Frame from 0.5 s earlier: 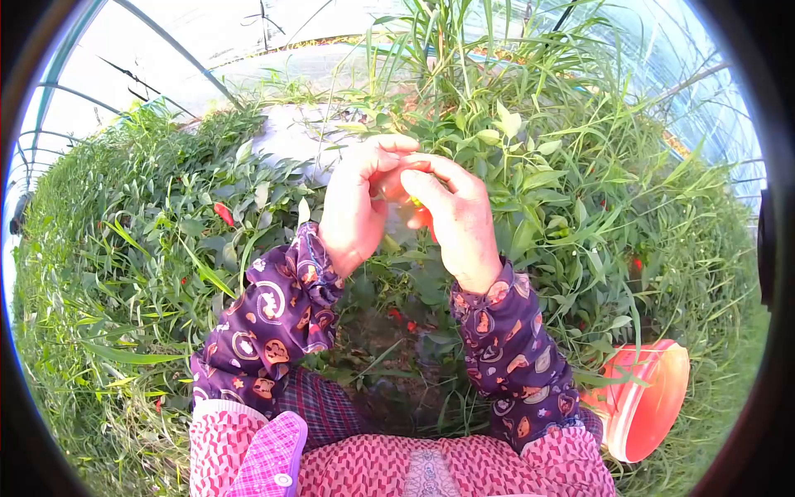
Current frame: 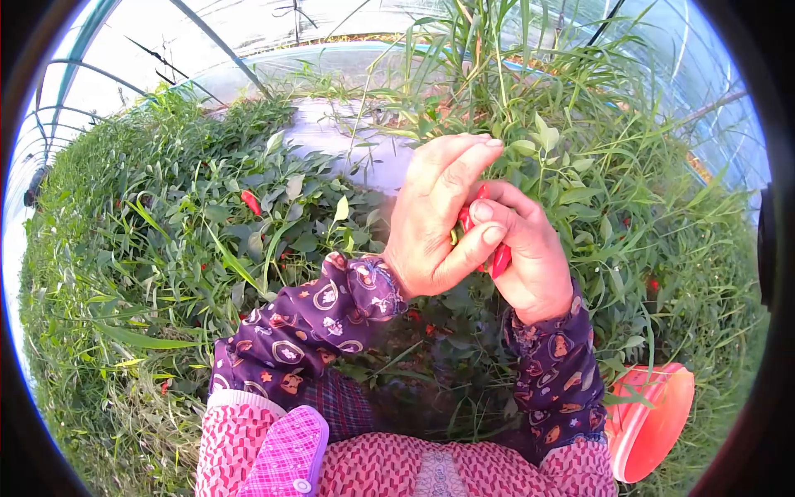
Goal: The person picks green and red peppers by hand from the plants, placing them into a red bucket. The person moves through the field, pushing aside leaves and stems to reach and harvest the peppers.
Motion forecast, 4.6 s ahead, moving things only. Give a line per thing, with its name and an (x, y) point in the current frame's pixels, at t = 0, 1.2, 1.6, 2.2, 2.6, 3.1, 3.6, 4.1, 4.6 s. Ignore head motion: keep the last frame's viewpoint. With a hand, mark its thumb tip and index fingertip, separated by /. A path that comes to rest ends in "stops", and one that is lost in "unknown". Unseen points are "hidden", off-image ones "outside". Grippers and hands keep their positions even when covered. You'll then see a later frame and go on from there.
leafy pepper plant branch: hidden (414, 263) (414, 263) (338, 258) (330, 237) (410, 262) (420, 268) (420, 266) (429, 264)
brownish green pepper: hidden hidden hidden hidden (306, 253) (306, 253) (433, 283) (434, 288) (468, 269)
left hand: (502, 227)/(492, 143) (255, 314)/(261, 309) (267, 307)/(262, 296) (292, 303)/(288, 284) (346, 301)/(344, 284) (395, 312)/(407, 282) (402, 320)/(417, 297) (397, 321)/(424, 292) (399, 323)/(429, 302)
right hand: (488, 206)/(473, 192) (546, 428)/(518, 415) (618, 432)/(591, 450) (547, 221)/(542, 203) (320, 315)/(308, 309) (448, 264)/(447, 256) (465, 290)/(445, 271) (469, 295)/(459, 286) (509, 248)/(499, 235)

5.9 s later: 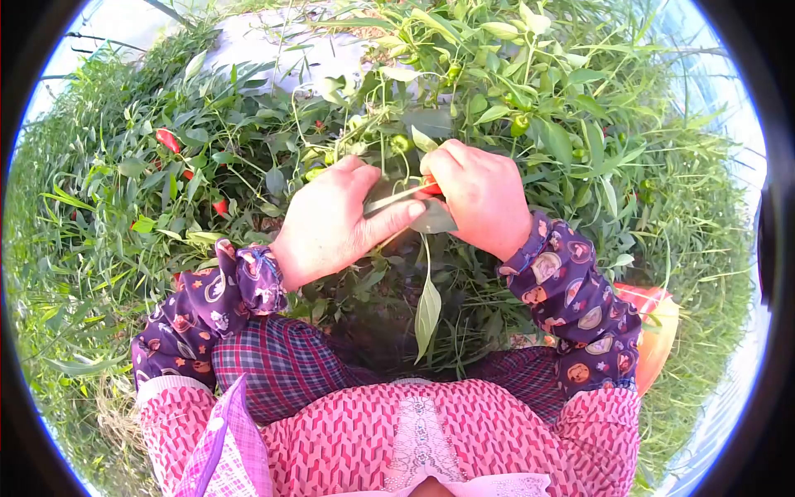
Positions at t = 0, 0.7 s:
leafy pepper plant branch: (373, 147) (399, 166)
small red pepper: (429, 188) (554, 162)
left hand: (414, 213)/(371, 189) (426, 227)/(421, 237)
right hand: (429, 196)/(434, 174) (551, 134)/(546, 146)

